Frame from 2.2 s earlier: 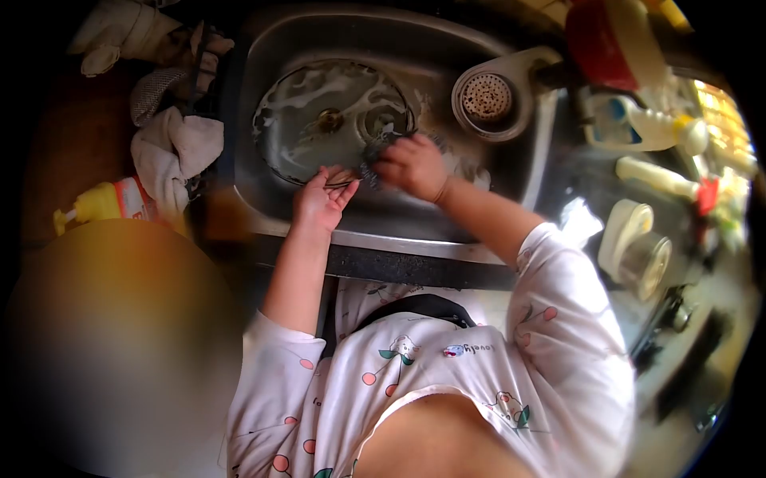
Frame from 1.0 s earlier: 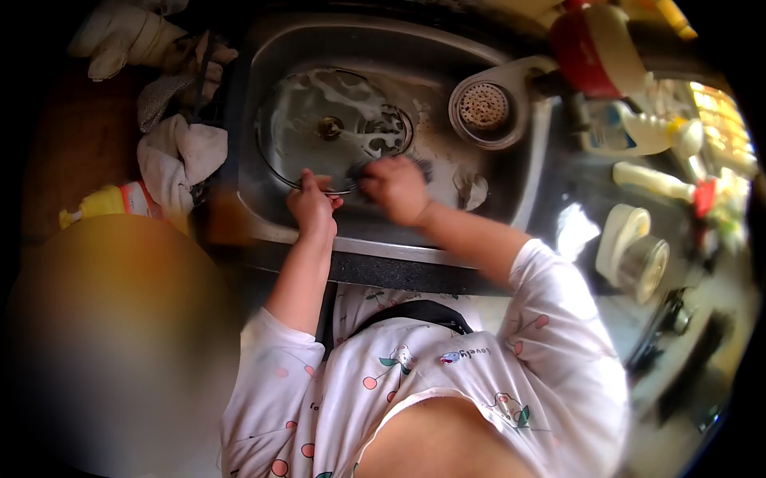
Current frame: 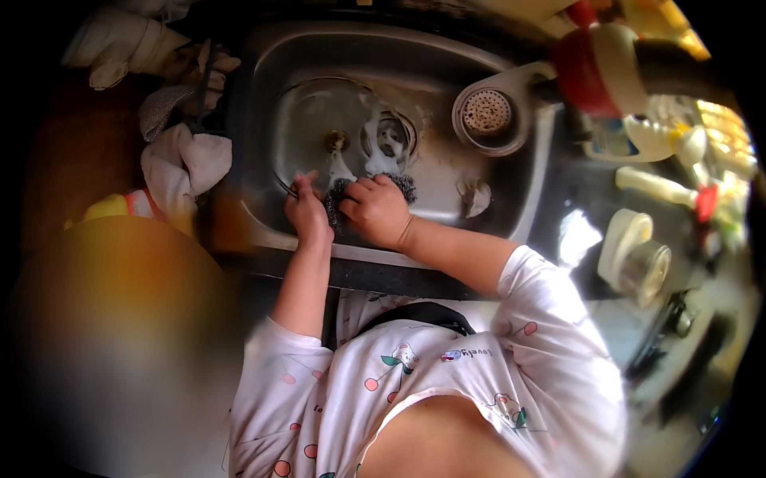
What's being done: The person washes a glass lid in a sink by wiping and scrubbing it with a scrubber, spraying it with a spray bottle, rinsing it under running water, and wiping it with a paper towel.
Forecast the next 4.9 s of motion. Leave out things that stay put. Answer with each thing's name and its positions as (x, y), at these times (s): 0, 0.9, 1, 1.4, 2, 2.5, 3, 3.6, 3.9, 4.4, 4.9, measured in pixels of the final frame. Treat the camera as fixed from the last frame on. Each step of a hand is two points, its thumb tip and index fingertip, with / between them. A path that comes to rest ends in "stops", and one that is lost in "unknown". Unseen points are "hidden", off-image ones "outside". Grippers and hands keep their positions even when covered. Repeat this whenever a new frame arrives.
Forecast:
glass pot lid: (342, 140) (352, 137) (362, 135) (376, 138) (386, 143) stops
steel wool scrubber: (359, 195) (389, 191) (415, 187) (411, 129) (418, 140) (342, 168) (378, 206) (385, 208) (375, 206) (349, 114) (386, 176)
left hand: (295, 176)/(313, 172) (313, 169)/(333, 181) (332, 171)/(344, 184) (339, 176)/(336, 174) (337, 181)/(336, 181) (339, 170)/(338, 174) (336, 165)/(335, 172) (336, 169)/(335, 173) (335, 170)/(334, 175) (339, 176)/(334, 176) (342, 174)/(337, 175)
right hand: (349, 215)/(346, 208) (395, 215)/(382, 202) (421, 202)/(411, 189) (410, 156)/(406, 132) (421, 159)/(420, 152) (362, 180)/(350, 171) (400, 209)/(385, 210) (403, 213)/(392, 215) (393, 210)/(383, 211) (355, 123)/(349, 115) (389, 191)/(388, 188)

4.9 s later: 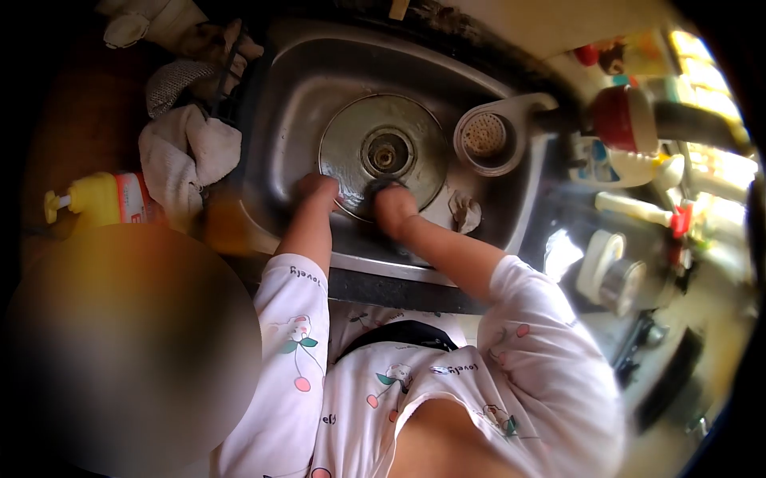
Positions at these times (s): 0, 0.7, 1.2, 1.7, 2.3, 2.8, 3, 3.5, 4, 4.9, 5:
glass pot lid: (383, 158) (392, 153) (357, 154) (395, 179) (401, 169) (407, 162) (378, 148) (394, 151) (387, 166) (435, 175) (413, 175)
steel wool scrubber: (383, 190) (419, 194) (444, 212) stops
left hand: (336, 185)/(329, 185) (340, 168)/(338, 170) (283, 141)/(290, 138) (294, 183)/(306, 183) (311, 185)/(318, 183) (326, 175)/(335, 176) (301, 169)/(308, 165) (308, 148)/(321, 154) (411, 120)/(381, 90) (406, 185)/(413, 161) (382, 174)/(391, 156)
right hand: (384, 205)/(382, 202) (427, 210)/(418, 200) (576, 181)/(587, 175) (573, 154)/(564, 158) (495, 171)/(544, 156) (337, 194)/(333, 148) (390, 232)/(378, 192) (464, 130)/(454, 127) (451, 160)/(431, 165) (415, 109)/(428, 90) (408, 130)/(432, 100)

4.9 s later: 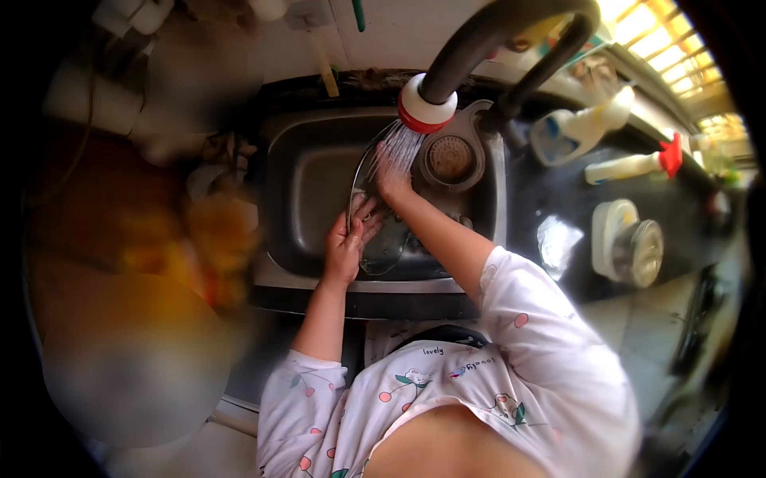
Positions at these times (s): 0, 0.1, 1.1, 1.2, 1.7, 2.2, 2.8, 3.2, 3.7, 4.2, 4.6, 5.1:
glass pot lid: (381, 203) (375, 208) (372, 211) (374, 211) (361, 209) (344, 199) (392, 192) (410, 192) (372, 204) (388, 186) (379, 208) (358, 208)
left hand: (356, 216)/(365, 198) (349, 213)/(357, 198) (358, 200)/(361, 192) (364, 182)/(364, 175) (320, 212)/(326, 203) (282, 222)/(295, 206) (387, 204)/(361, 189) (374, 196)/(353, 179) (443, 174)/(433, 149) (393, 234)/(386, 196) (313, 181)/(328, 183) (309, 203)/(334, 193)
right hand: (371, 157)/(380, 139) (359, 177)/(370, 149) (363, 160)/(368, 145) (357, 159)/(361, 136) (381, 193)/(384, 171) (385, 169)/(387, 163) (438, 181)/(419, 184) (459, 186)/(441, 188) (436, 182)/(411, 187) (456, 178)/(423, 185) (450, 184)/(426, 197) (378, 168)/(385, 152)

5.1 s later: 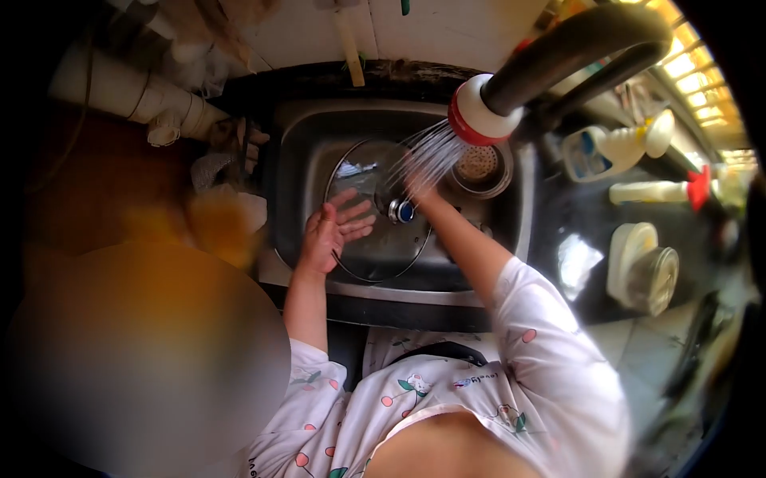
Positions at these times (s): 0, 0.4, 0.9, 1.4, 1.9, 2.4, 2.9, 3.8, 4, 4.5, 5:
glass pot lid: (378, 212) (386, 208) (378, 209) (365, 212) (353, 219) (366, 225) (345, 210) (329, 209) stops
steel wool scrubber: (458, 233) (458, 233) (458, 233) (444, 239) (450, 243) stops
spray bottle with red trigger: (659, 192) (659, 192) (659, 192) (659, 192) (659, 192) (659, 192) (653, 204) (395, 246) (393, 247) (386, 250) (383, 250)
left hand: (324, 203)/(352, 192) (335, 196)/(357, 191) (341, 206)/(350, 196) (343, 223)/(336, 204) (326, 225)/(316, 205) (339, 225)/(330, 201) (327, 222)/(318, 198) (315, 225)/(309, 198) stops
right hand: (399, 167)/(408, 151) (357, 177)/(369, 148) (375, 220)/(373, 194) (448, 241)/(448, 232) (567, 261)/(580, 244) (634, 204)/(669, 202) (678, 182)/(685, 175) (338, 236)/(332, 214) (332, 234)/(331, 216) (327, 238)/(328, 224) (326, 237)/(327, 224)

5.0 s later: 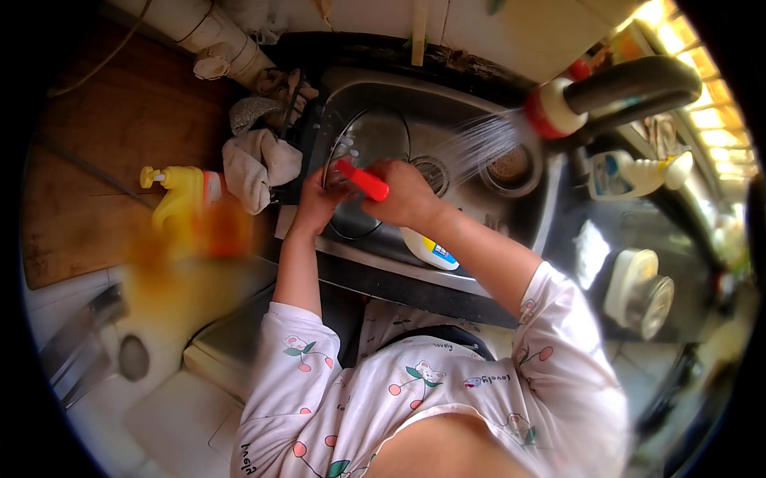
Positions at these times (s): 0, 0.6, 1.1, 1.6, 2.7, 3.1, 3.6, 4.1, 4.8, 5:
glass pot lid: (366, 172) (366, 172) (365, 171) (363, 154) (379, 154) (387, 156) (383, 174) (367, 200) (359, 190) (372, 187)
spray bottle with red trigger: (410, 225) (412, 220) (410, 222) (403, 215) (408, 211) (414, 216) (532, 266) (664, 258) (655, 233) (655, 233)
left hand: (351, 184)/(350, 159) (352, 185)/(348, 163) (348, 182)/(346, 158) (340, 173)/(339, 150) (342, 185)/(340, 158) (355, 185)/(351, 162) (346, 188)/(347, 168) (301, 216)/(300, 200) (313, 216)/(304, 192) (327, 206)/(320, 182)
right hand: (365, 198)/(367, 187) (379, 206)/(374, 182) (376, 205)/(376, 189) (383, 200)/(378, 181) (380, 209)/(377, 184) (378, 215)/(379, 198) (534, 273)/(551, 236) (691, 250)/(706, 244) (604, 219)/(607, 223) (574, 176)/(576, 182)

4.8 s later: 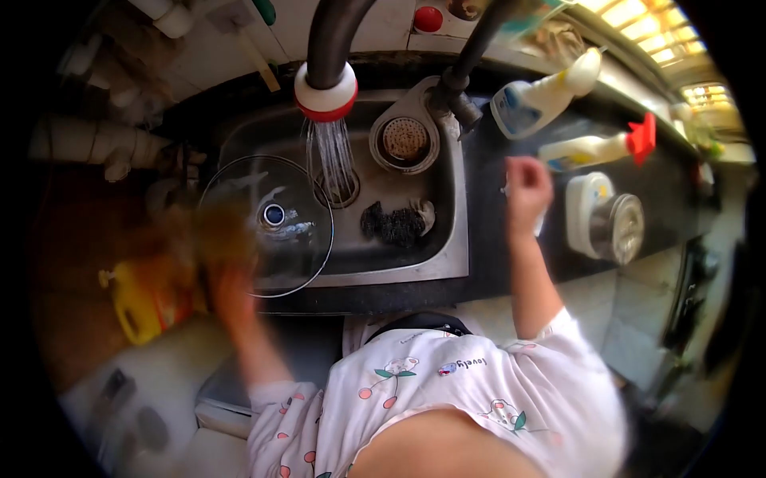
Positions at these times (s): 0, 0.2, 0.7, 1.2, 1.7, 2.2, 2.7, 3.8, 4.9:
glass pot lid: (266, 225) (276, 217) (293, 209) (290, 209) (282, 210) (282, 209) (277, 207) (286, 206) (295, 204)
steel wool scrubber: (393, 223) (393, 223) (393, 223) (375, 207) (288, 186) (281, 187) (285, 192) (326, 155) (310, 161)
left hand: (234, 263)/(222, 244) (241, 250)/(231, 230) (261, 232)/(256, 215) (267, 228)/(262, 211) (275, 229)/(252, 211) (278, 231)/(251, 213) (271, 229)/(240, 214) (280, 229)/(255, 212) (289, 228)/(260, 209)
right hand: (509, 161)/(517, 163) (453, 130)/(461, 135) (426, 226)/(424, 219) (374, 204)/(366, 195) (267, 221)/(257, 208) (259, 220)/(247, 213) (256, 224)/(250, 220) (320, 151)/(318, 149) (277, 181)/(274, 176)

